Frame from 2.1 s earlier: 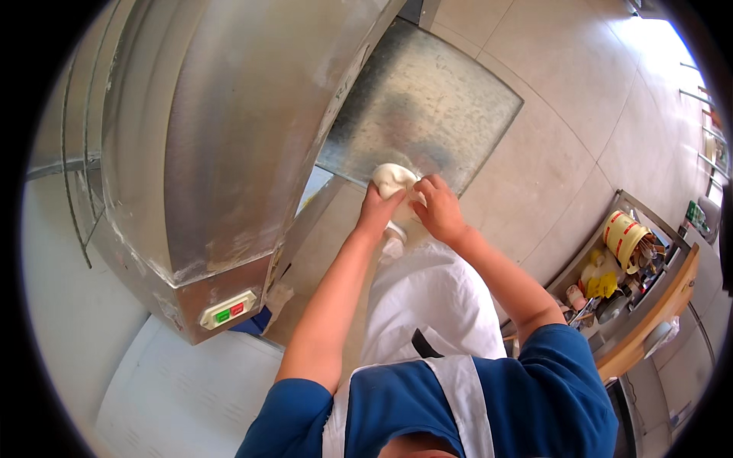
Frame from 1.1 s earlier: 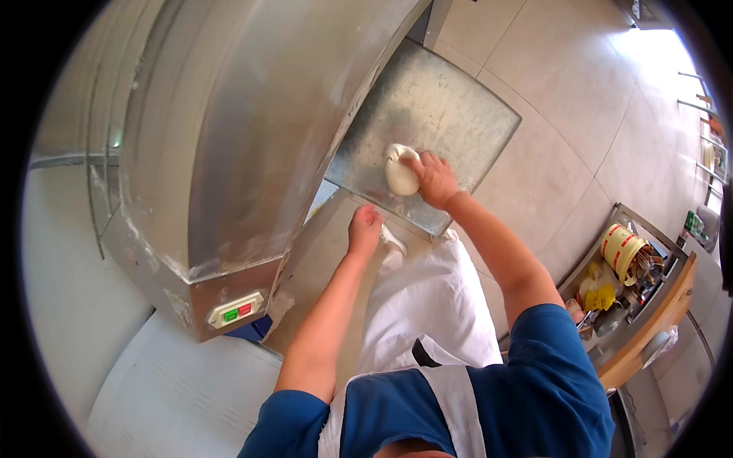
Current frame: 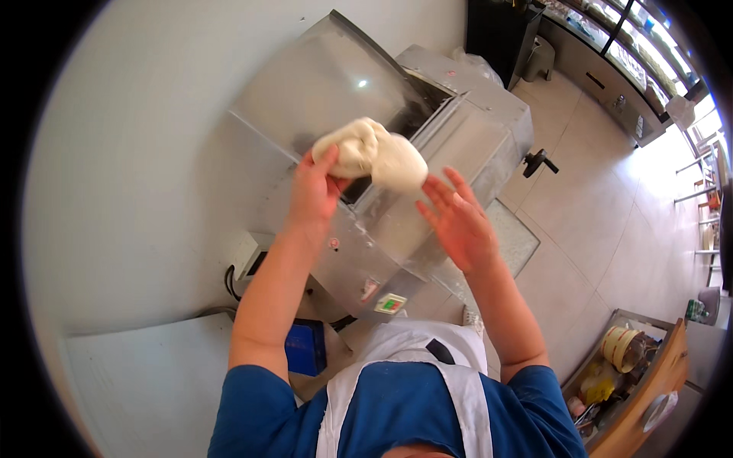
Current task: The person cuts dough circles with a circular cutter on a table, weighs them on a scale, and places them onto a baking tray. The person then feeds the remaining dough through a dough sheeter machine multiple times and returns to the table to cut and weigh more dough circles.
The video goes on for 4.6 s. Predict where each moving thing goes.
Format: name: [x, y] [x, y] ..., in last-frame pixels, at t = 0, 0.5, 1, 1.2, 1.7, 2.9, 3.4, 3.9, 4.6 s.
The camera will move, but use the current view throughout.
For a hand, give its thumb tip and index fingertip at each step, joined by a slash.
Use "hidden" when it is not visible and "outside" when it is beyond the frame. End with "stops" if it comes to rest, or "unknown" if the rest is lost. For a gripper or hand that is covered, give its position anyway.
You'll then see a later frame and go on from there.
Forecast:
white piece of dough: [370, 155] [387, 154] [390, 152] [390, 156] [398, 152] [454, 238] [454, 238] [454, 241] [475, 262]
left hand: [333, 145]/[337, 138] [370, 135]/[361, 132] [375, 151]/[370, 135] [376, 157]/[373, 141] [392, 165]/[387, 161] [295, 203]/[295, 192] [289, 205]/[288, 192] [285, 208]/[284, 194] [285, 207]/[281, 189]
right hand: [460, 198]/[445, 170] [427, 333]/[439, 313] [399, 340]/[409, 313] [401, 343]/[404, 315] [390, 337]/[394, 312] [418, 319]/[419, 298] [464, 282]/[466, 280] [452, 257]/[459, 255] [474, 269]/[485, 271]

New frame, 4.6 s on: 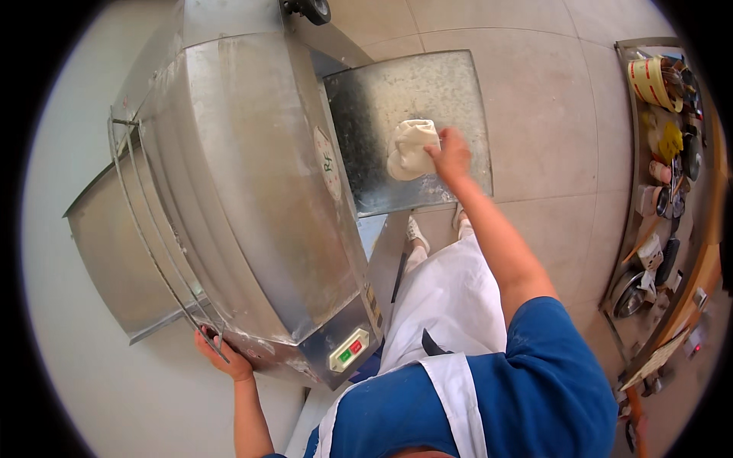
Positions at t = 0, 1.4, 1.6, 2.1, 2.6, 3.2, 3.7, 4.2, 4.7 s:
white piece of dough: [412, 149] [406, 179] [410, 183] [434, 182] [430, 169] [440, 166] [341, 238] [268, 214] [226, 157]
left hand: [214, 340]/[200, 328] [218, 341]/[204, 327] [215, 341]/[201, 329] [216, 342]/[201, 330] [216, 336]/[201, 326] [218, 330]/[203, 320] [321, 375]/[284, 328] [207, 333]/[189, 314] [184, 205]/[179, 209]
right hand: [425, 148]/[440, 136] [404, 179]/[403, 157] [415, 184]/[412, 162] [426, 176]/[425, 150] [435, 164]/[449, 154] [438, 191]/[456, 168] [327, 369]/[310, 360] [251, 345]/[215, 312] [466, 291]/[467, 277]

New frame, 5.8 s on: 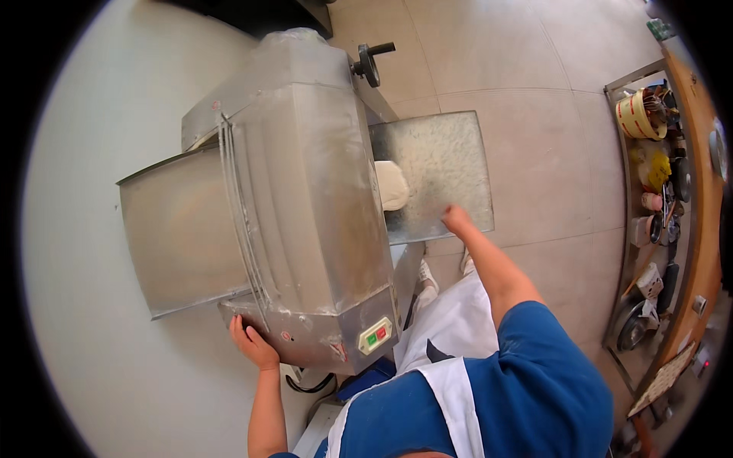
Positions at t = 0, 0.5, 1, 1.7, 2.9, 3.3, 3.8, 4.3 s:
white piece of dough: [391, 185] [418, 180] [423, 179] [429, 208] [350, 246] [363, 273] [299, 258] [280, 196]
left hand: [248, 328]/[239, 318] [242, 332]/[234, 321] [246, 338]/[232, 327] [252, 331]/[240, 319] [297, 329]/[263, 307] [289, 331]/[257, 300] [225, 322]/[222, 303] [245, 227]/[239, 224]
right hand: [440, 219]/[445, 212] [428, 179]/[439, 174] [430, 179]/[446, 170] [425, 205]/[429, 193] [310, 276]/[293, 243] [319, 330]/[303, 283] [267, 322]/[275, 284] [469, 287]/[465, 274]

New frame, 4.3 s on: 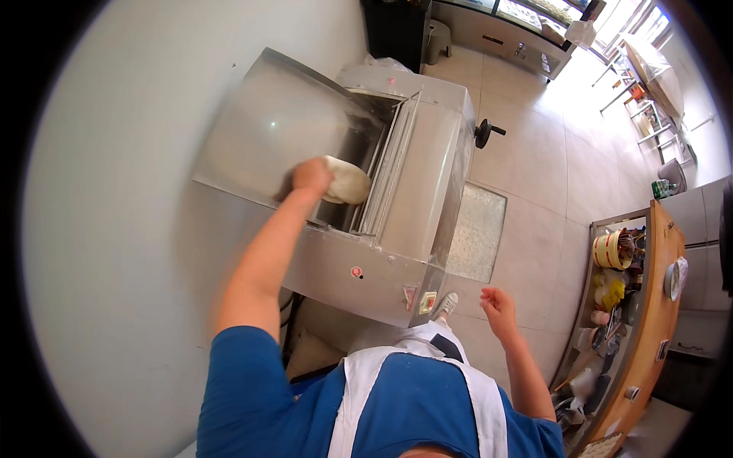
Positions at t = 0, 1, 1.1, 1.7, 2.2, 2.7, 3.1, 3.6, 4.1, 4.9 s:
white piece of dough: [346, 181] [419, 238] [419, 238] [453, 245] [448, 244] [486, 181] [445, 221] [451, 267] [349, 186] [353, 200]
left hand: [329, 179]/[323, 173] [284, 257]/[276, 243] [285, 257]/[277, 243] [284, 259]/[275, 243] [285, 261]/[276, 245] [288, 259]/[279, 241] [298, 254]/[286, 237] [434, 273]/[438, 249] [334, 186]/[332, 174] [343, 186]/[336, 176]
right hand: [482, 303]/[482, 293] [441, 258]/[441, 256] [440, 254]/[439, 252] [458, 251]/[464, 252] [450, 249]/[461, 248] [486, 188]/[480, 180] [448, 223]/[450, 216] [452, 265]/[456, 235] [472, 256]/[476, 232] [478, 304]/[480, 294]

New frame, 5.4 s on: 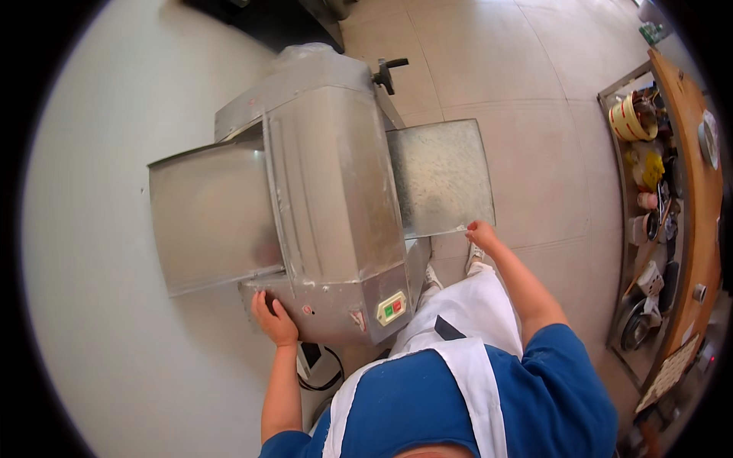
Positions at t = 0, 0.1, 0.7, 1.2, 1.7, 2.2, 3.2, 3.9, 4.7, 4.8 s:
white piece of dough: [358, 215] [368, 214] [417, 206] [442, 189] [440, 192] [439, 187] [345, 275] [316, 317] [263, 224] [283, 216]
left hand: [275, 304]/[263, 295] [272, 308]/[261, 298] [268, 314]/[258, 303] [269, 314]/[258, 302] [269, 315]/[258, 303] [274, 312]/[261, 301] [294, 280]/[284, 260] [302, 315]/[301, 293] [257, 222]/[248, 220] [277, 218]/[269, 216]
right hand: [463, 234]/[464, 230] [457, 229]/[459, 225] [434, 204]/[440, 201] [431, 206]/[442, 190] [434, 209]/[446, 178] [439, 189]/[446, 171] [340, 267]/[349, 240] [326, 313]/[318, 281] [447, 254]/[446, 227] [461, 260]/[461, 238]

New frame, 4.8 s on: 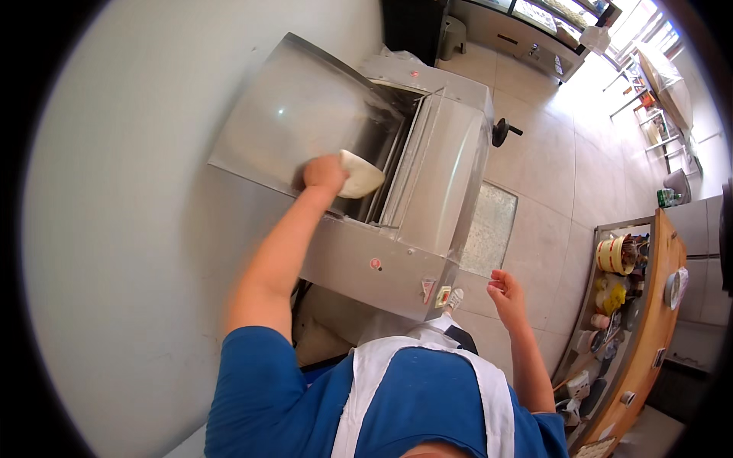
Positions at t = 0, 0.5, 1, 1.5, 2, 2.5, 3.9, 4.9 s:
white piece of dough: [360, 175] [370, 188] [404, 222] [423, 243] [454, 244] [454, 242] [424, 204] [424, 209]
left hand: [346, 174]/[337, 168] [314, 211]/[307, 196] [289, 255]/[281, 241] [286, 258]/[279, 244] [287, 257]/[278, 243] [288, 258]/[277, 244] [456, 245]/[460, 229] [437, 237]/[432, 207]
right hand: [486, 288]/[491, 271] [488, 284]/[493, 272] [462, 279]/[464, 278] [436, 247]/[437, 240] [452, 243]/[462, 242] [455, 246]/[469, 247] [482, 259]/[488, 243] [469, 245]/[482, 241]

